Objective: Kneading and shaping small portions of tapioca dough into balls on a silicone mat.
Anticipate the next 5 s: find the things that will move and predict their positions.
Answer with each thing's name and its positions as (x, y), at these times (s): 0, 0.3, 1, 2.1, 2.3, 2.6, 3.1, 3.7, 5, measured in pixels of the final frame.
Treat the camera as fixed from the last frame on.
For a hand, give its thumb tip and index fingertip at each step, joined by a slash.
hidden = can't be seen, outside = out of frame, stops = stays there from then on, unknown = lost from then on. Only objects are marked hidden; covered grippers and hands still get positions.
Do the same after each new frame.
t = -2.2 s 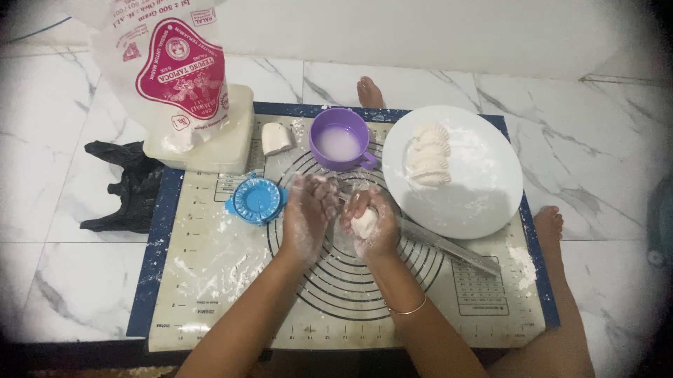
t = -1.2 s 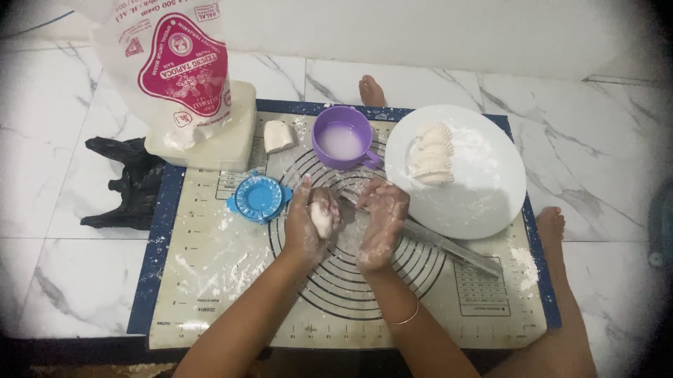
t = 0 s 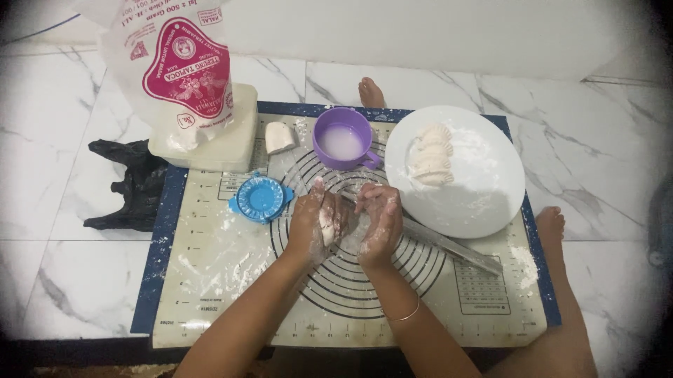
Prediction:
small white dough ball: (327, 227) (328, 225) (347, 213) (362, 200) (367, 199) (375, 211) (369, 226) (373, 217) (330, 222)
left hand: (316, 175)/(328, 222) (315, 174)/(325, 216) (290, 183)/(320, 162) (293, 173)/(334, 171) (297, 177)/(331, 177) (309, 174)/(323, 172) (298, 181)/(323, 176) (376, 219)/(373, 205) (324, 180)/(331, 212)
right hand: (398, 205)/(367, 195) (393, 203)/(365, 192) (339, 203)/(334, 195) (389, 192)/(364, 180) (391, 175)/(369, 180) (397, 178)/(379, 193) (385, 184)/(372, 217) (391, 178)/(378, 209) (423, 205)/(389, 188)

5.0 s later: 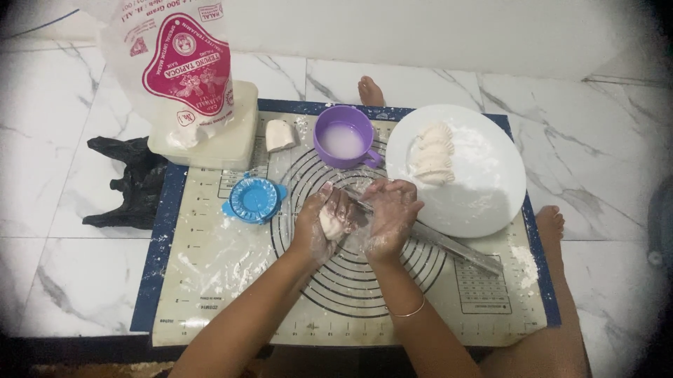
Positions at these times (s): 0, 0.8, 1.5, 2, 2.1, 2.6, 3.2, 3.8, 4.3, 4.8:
small white dough ball: (330, 222) (328, 215) (339, 229) (336, 218) (333, 217) (332, 223) (345, 215) (380, 212) stops
left hand: (325, 180)/(332, 212) (309, 175)/(331, 198) (349, 200)/(354, 188) (334, 181)/(347, 185) (328, 180)/(344, 188) (334, 179)/(331, 213) (296, 176)/(338, 163) (292, 178)/(339, 162) (300, 177)/(344, 166) (319, 181)/(351, 171)
right hand: (424, 206)/(390, 188) (421, 197)/(386, 189) (418, 191)/(384, 185) (421, 189)/(385, 184) (420, 189)/(385, 185) (419, 190)/(383, 185) (330, 205)/(331, 195) (393, 181)/(380, 196) stops

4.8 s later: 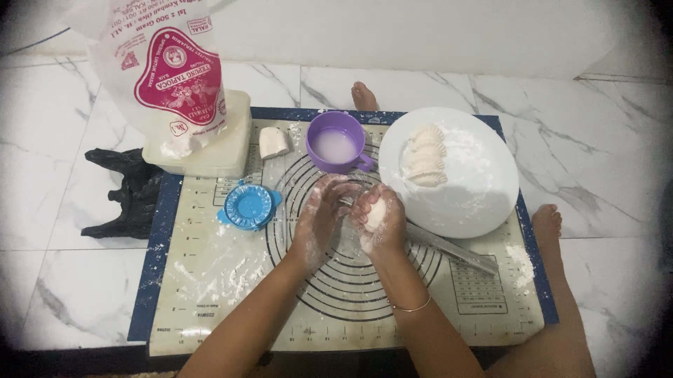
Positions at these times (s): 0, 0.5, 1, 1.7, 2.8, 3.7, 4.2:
small white dough ball: (375, 214) (371, 193) (310, 202) (314, 221) (322, 222) (336, 235) (347, 232)
left hand: (311, 185)/(344, 174) (359, 204)/(355, 177) (284, 178)/(309, 186) (300, 179)/(315, 218) (317, 188)/(325, 213) (344, 193)/(353, 233) (364, 227)/(361, 248)
right hand: (386, 184)/(376, 201) (401, 182)/(387, 169) (397, 233)/(372, 175) (410, 205)/(365, 195) (427, 193)/(384, 185) (422, 189)/(383, 185) (422, 186)/(386, 184)

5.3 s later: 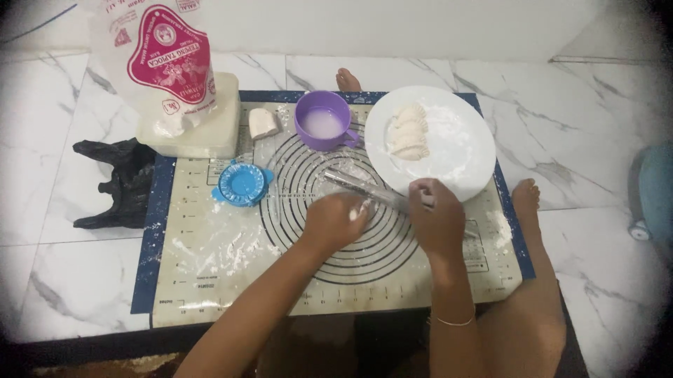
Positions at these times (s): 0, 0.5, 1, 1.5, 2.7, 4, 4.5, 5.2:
small white dough ball: (354, 214) (349, 218) (341, 214) (324, 211) (297, 168) (291, 172) stops
metal rolling pin: (400, 203) (400, 203) (404, 216) (406, 217) (411, 214) stops
left hand: (367, 207)/(359, 214) (348, 237)/(347, 207) (344, 227)/(338, 196) (327, 216)/(332, 196) (286, 142)/(305, 151) (279, 142)/(295, 148) (280, 147)/(292, 149) (284, 149)/(294, 152)
right hand: (412, 187)/(412, 185) (393, 222)/(402, 204) (394, 222)/(401, 206) (395, 221)/(401, 205) (341, 255)/(376, 221) (289, 234)/(323, 193) (324, 272)/(363, 234) (317, 281)/(347, 237)

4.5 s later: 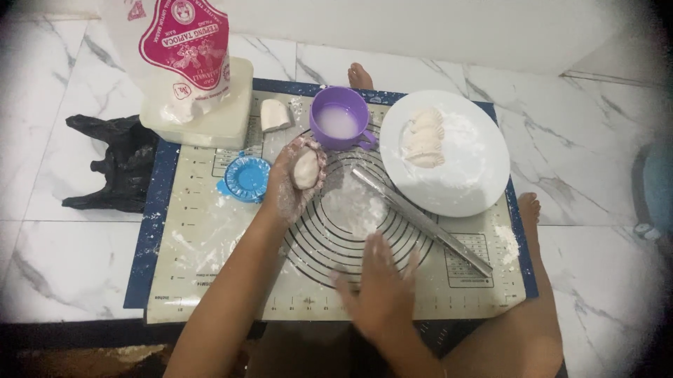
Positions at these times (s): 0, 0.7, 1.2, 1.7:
left hand: (297, 142)/(310, 145) (301, 144)/(310, 147) (282, 136)/(297, 149) (280, 137)/(295, 147)
right hand: (331, 273)/(373, 237) (323, 282)/(357, 239) (301, 232)/(344, 192) (340, 230)/(333, 222)

